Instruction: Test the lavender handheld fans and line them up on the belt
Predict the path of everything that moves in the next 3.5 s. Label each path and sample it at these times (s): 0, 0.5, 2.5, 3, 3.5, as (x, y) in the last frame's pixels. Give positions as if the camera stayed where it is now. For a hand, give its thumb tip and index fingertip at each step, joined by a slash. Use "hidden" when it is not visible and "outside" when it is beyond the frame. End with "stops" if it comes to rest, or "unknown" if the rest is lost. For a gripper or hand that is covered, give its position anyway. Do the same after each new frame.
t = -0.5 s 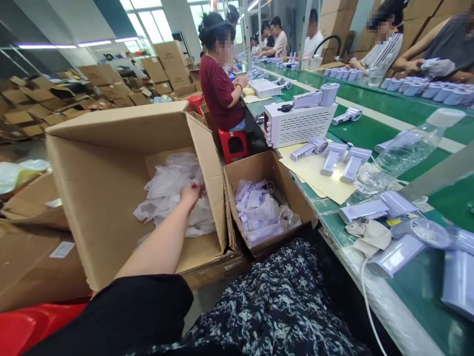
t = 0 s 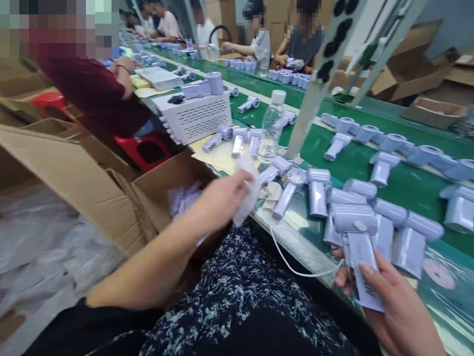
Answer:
small clear plastic bag: (247, 188) (307, 226) hidden hidden hidden
pair of lavender handheld fans: (459, 206) (459, 206) (420, 184) (389, 198) (308, 200)
left hand: (242, 192)/(248, 189) (327, 235)/(328, 237) unknown

